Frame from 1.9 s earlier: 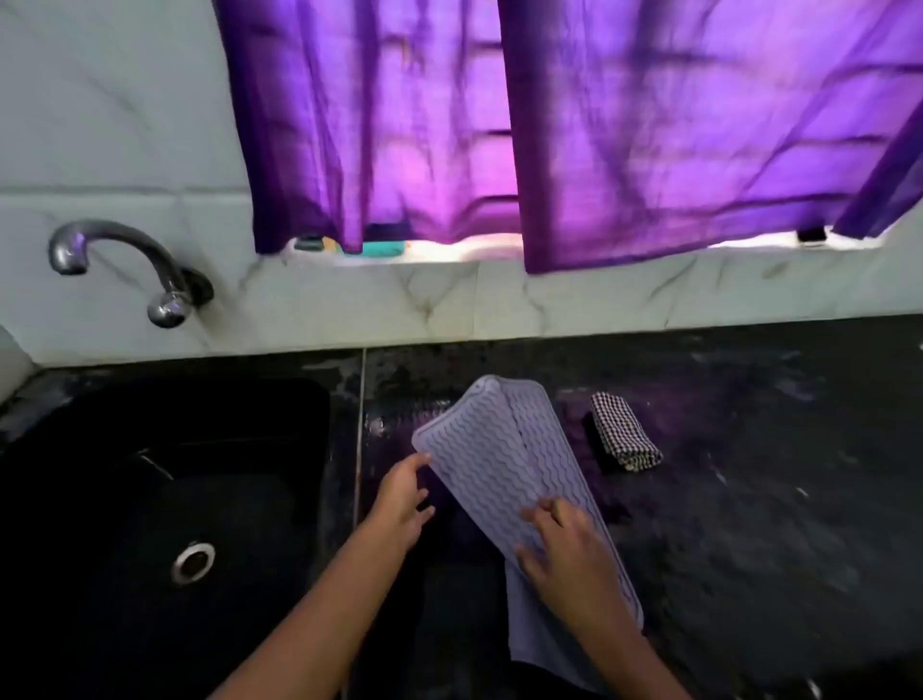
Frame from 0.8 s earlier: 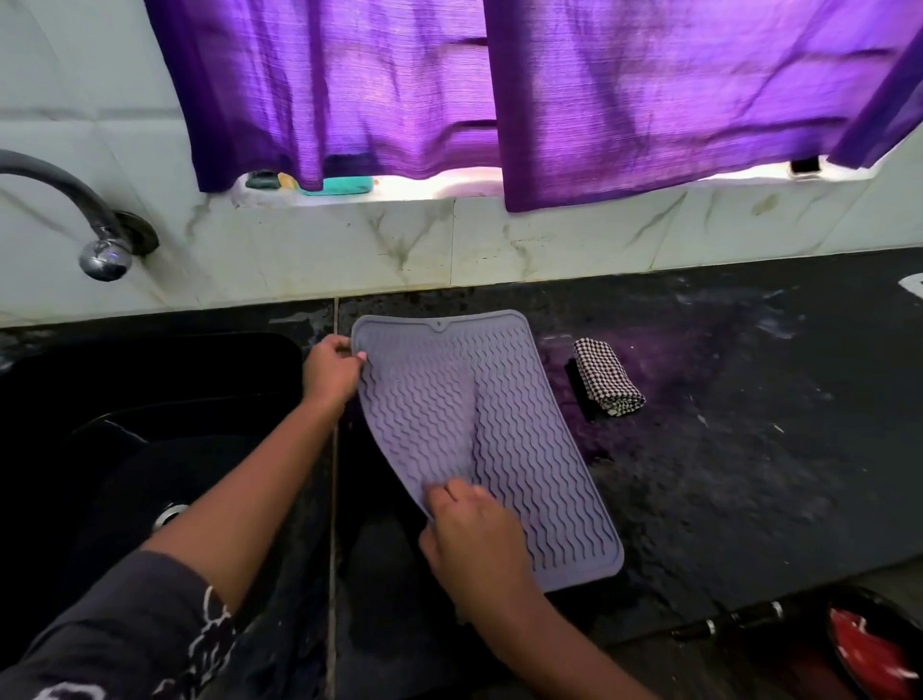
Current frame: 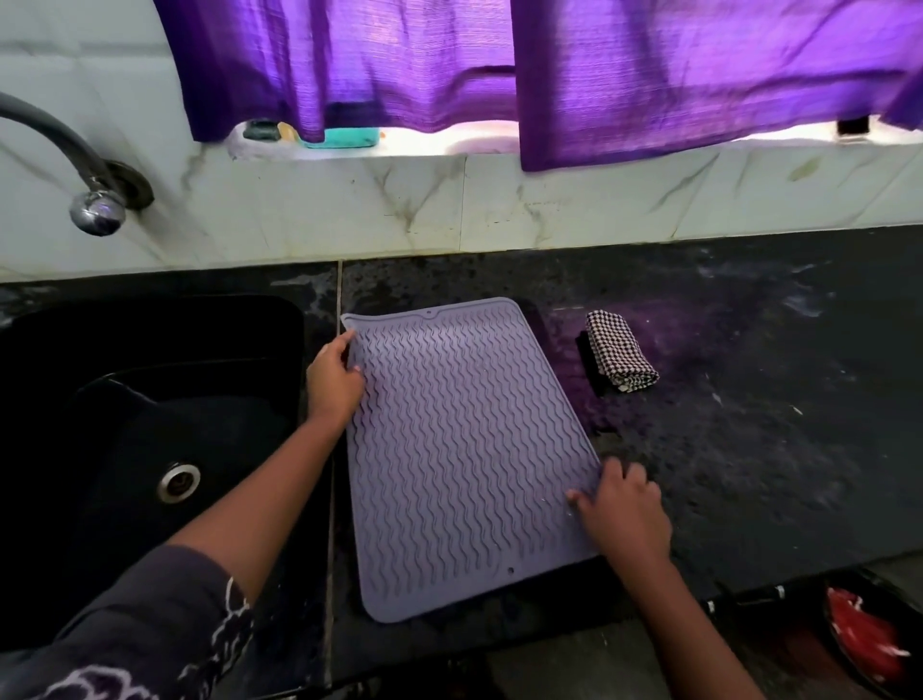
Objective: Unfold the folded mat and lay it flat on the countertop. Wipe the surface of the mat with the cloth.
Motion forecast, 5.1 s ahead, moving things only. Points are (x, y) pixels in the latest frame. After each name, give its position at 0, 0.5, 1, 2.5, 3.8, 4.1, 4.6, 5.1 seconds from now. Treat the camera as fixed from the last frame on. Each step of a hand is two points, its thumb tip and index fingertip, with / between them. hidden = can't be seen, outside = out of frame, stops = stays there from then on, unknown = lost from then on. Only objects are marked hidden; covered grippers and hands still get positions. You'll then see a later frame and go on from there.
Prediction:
black and white checkered cloth: (620, 351) (620, 351) (620, 351) (505, 313) (512, 342) (505, 309) (516, 314) (516, 337)
left hand: (353, 367)/(346, 330) (353, 361)/(346, 327) (446, 366)/(429, 328) (467, 339)/(451, 308) stops
right hand: (573, 487)/(609, 470) (576, 518)/(582, 522) (596, 432)/(634, 418) (483, 331)/(508, 303) (509, 355)/(505, 326) (479, 332)/(489, 300) (512, 336)/(507, 301) (513, 355)/(509, 322)

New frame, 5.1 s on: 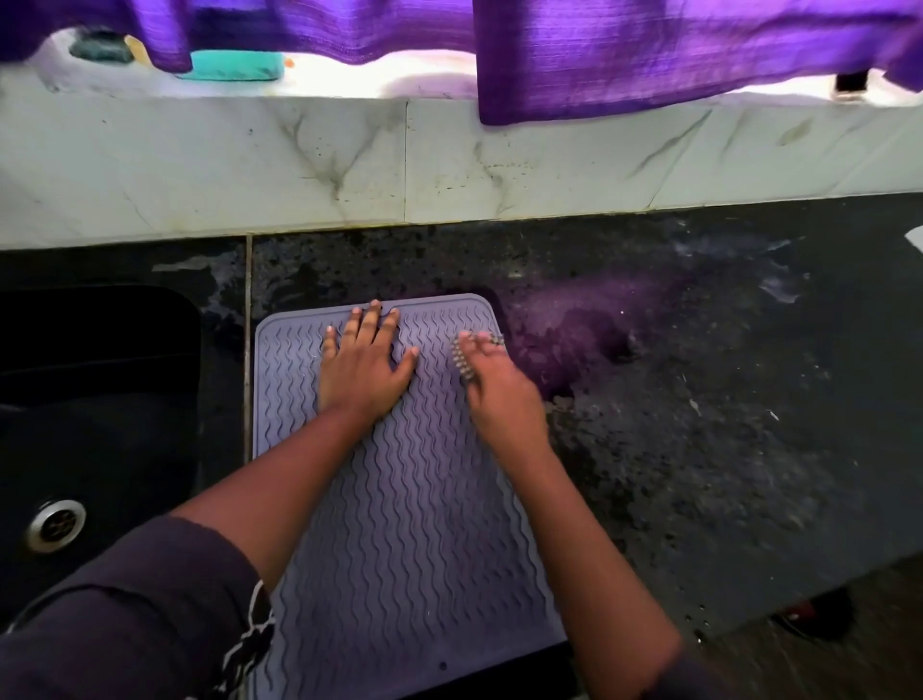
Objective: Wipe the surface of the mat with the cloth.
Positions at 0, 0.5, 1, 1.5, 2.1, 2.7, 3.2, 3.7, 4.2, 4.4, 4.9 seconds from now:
black and white checkered cloth: (473, 355) (481, 395) (500, 459) (510, 440) (499, 401) (514, 436) (518, 534) (541, 544) (548, 550) (554, 557) (546, 598)
left hand: (413, 345)/(390, 304) (414, 346)/(391, 306) (431, 399)/(399, 349) (431, 397)/(399, 348) (432, 398)/(400, 349) (429, 421)/(401, 368) (430, 469)/(402, 410) stops
right hand: (470, 371)/(465, 328) (475, 423)/(472, 375) (505, 492)/(484, 433) (532, 440)/(508, 391) (512, 413)/(492, 366) (514, 468)/(502, 413) (533, 538)/(510, 480) (539, 584)/(510, 523) (559, 595)/(518, 533) (558, 565)/(539, 509) outside/(519, 618)

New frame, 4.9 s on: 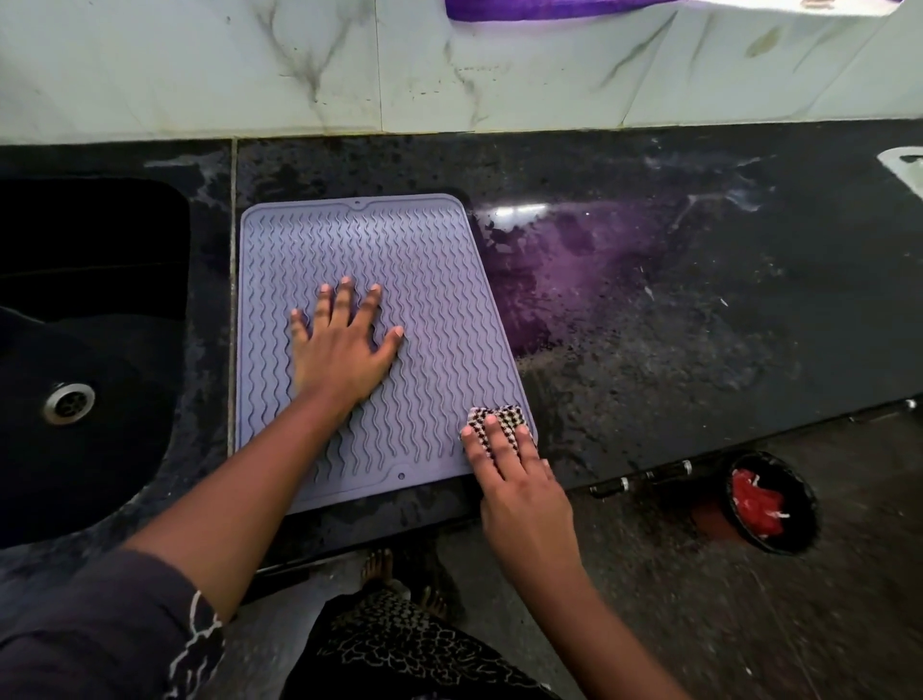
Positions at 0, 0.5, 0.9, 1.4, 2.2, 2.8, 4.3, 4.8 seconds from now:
black and white checkered cloth: (496, 427) (523, 413) (509, 435) (421, 473) (444, 283) (386, 199) (404, 266) (391, 205)
left hand: (397, 325)/(372, 280) (397, 325)/(371, 280) (397, 325)/(371, 280) (398, 325)/(371, 279) (365, 276)/(349, 251) (339, 235)/(322, 206) stops
right hand: (494, 506)/(473, 446) (535, 431)/(521, 365) (518, 475)/(482, 420) (425, 528)/(395, 453) (450, 297)/(449, 250) (363, 211)/(389, 172) (399, 294)/(399, 244) (403, 211)/(394, 181)

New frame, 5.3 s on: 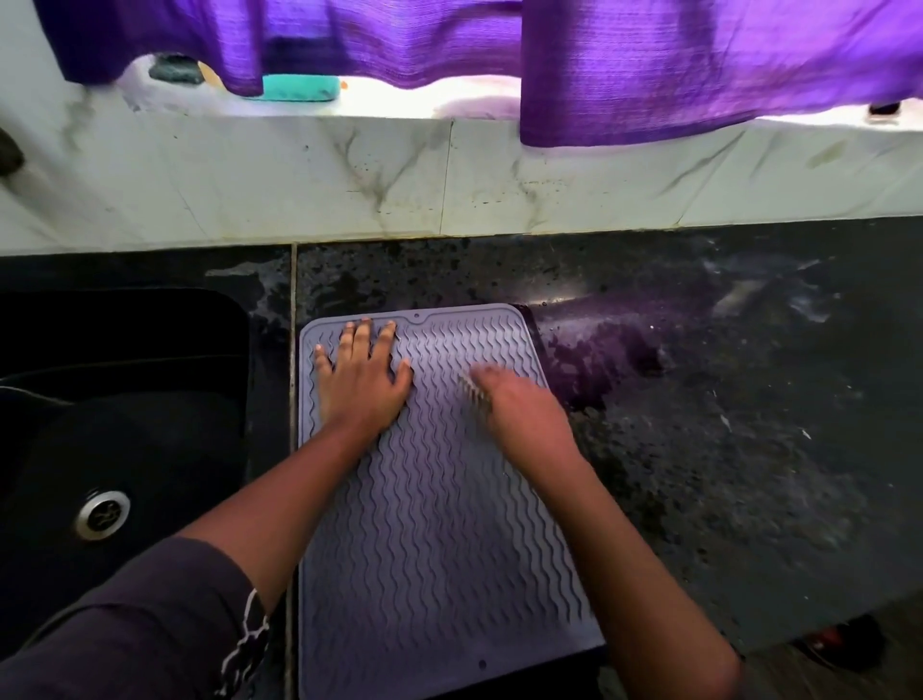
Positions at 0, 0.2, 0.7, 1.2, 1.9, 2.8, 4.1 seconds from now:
black and white checkered cloth: (475, 388) (468, 370) (483, 375) (485, 393) (484, 419) (501, 534) (532, 546)
left hand: (402, 357)/(386, 318) (402, 358)/(385, 320) (402, 357)/(384, 320) (403, 357)/(385, 319) (402, 358)/(384, 322) (422, 462)/(397, 406) (422, 463)/(394, 410)
right hand: (494, 400)/(473, 364) (478, 388)/(463, 352) (504, 382)/(475, 358) (506, 396)/(468, 371) (471, 443)/(475, 394) (521, 543)/(501, 485) (546, 552)/(524, 498)

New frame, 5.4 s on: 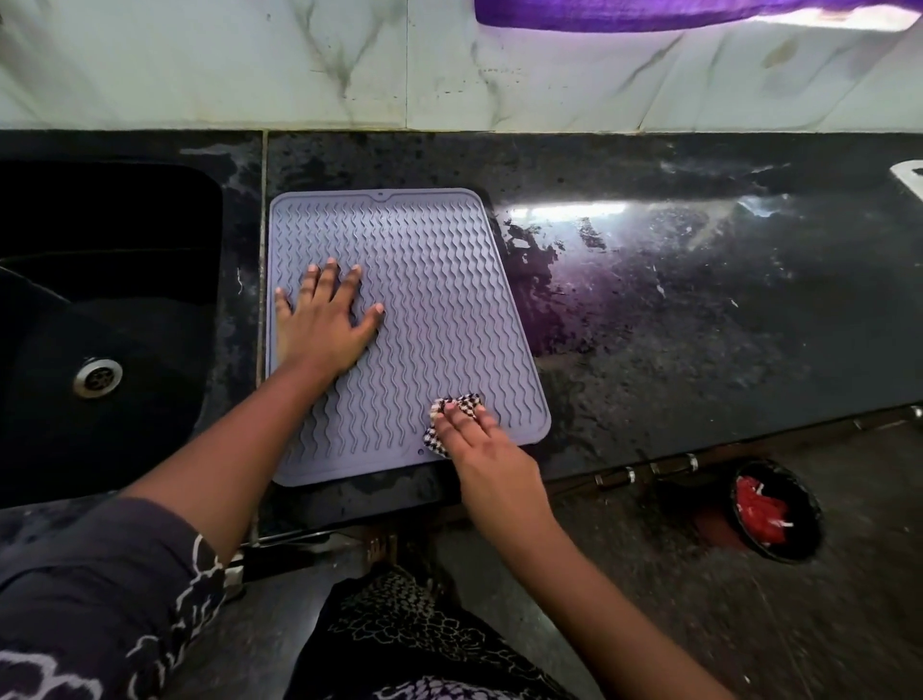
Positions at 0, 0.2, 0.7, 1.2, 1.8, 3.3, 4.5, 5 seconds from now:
black and white checkered cloth: (451, 420) (461, 456) (457, 438) (434, 371) (358, 205) (355, 227) (353, 215) (361, 259)
left hand: (376, 302)/(352, 262) (378, 302)/(352, 261) (377, 302)/(351, 262) (365, 291)/(347, 259) (325, 232)/(307, 201) stops
right hand: (465, 447)/(434, 396) (482, 476)/(441, 426) (469, 437)/(446, 388) (436, 368)/(416, 329) (345, 215)/(367, 180) (358, 236)/(359, 203) (354, 227)/(361, 195) (367, 265)/(365, 232)

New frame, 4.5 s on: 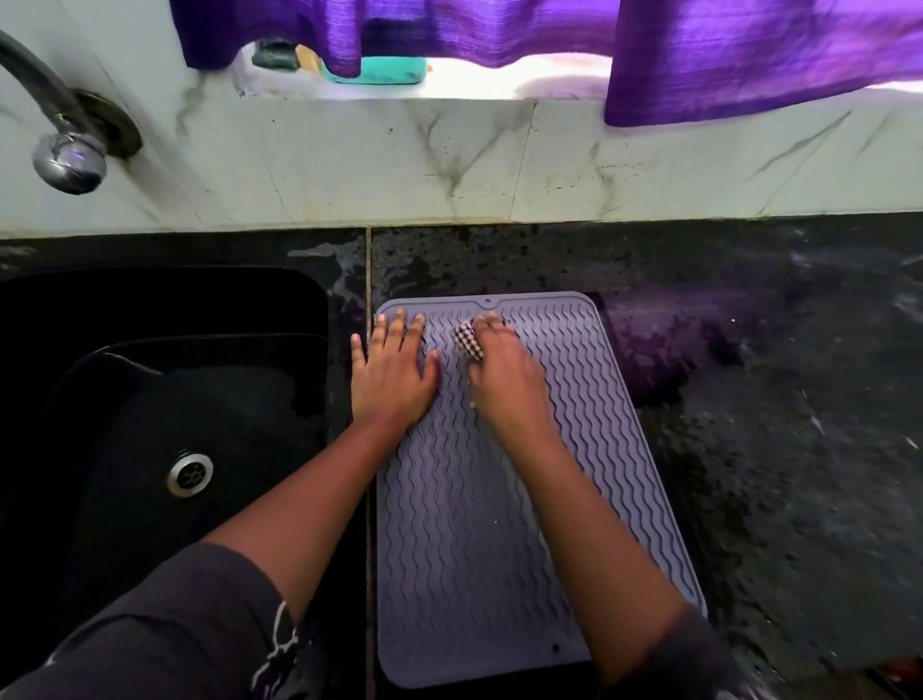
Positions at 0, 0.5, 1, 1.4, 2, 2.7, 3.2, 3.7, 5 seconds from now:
black and white checkered cloth: (470, 341) (479, 391) (481, 457) (476, 404) (473, 423) (479, 421) (480, 422) (474, 434) (492, 517)
left hand: (433, 348)/(415, 310) (434, 349)/(417, 310) (432, 347)/(416, 310) (431, 348)/(415, 312) (431, 348)/(415, 311) (431, 348)/(416, 312) (431, 349)/(416, 312) (432, 348)/(416, 312) (427, 423)/(411, 381)
right hand: (472, 356)/(478, 317) (486, 401)/(483, 360) (494, 489)/(482, 421) (473, 431)/(474, 379) (454, 446)/(468, 393) (441, 439)/(492, 388) (457, 456)/(477, 398) (469, 463)/(480, 402) (503, 540)/(484, 473)

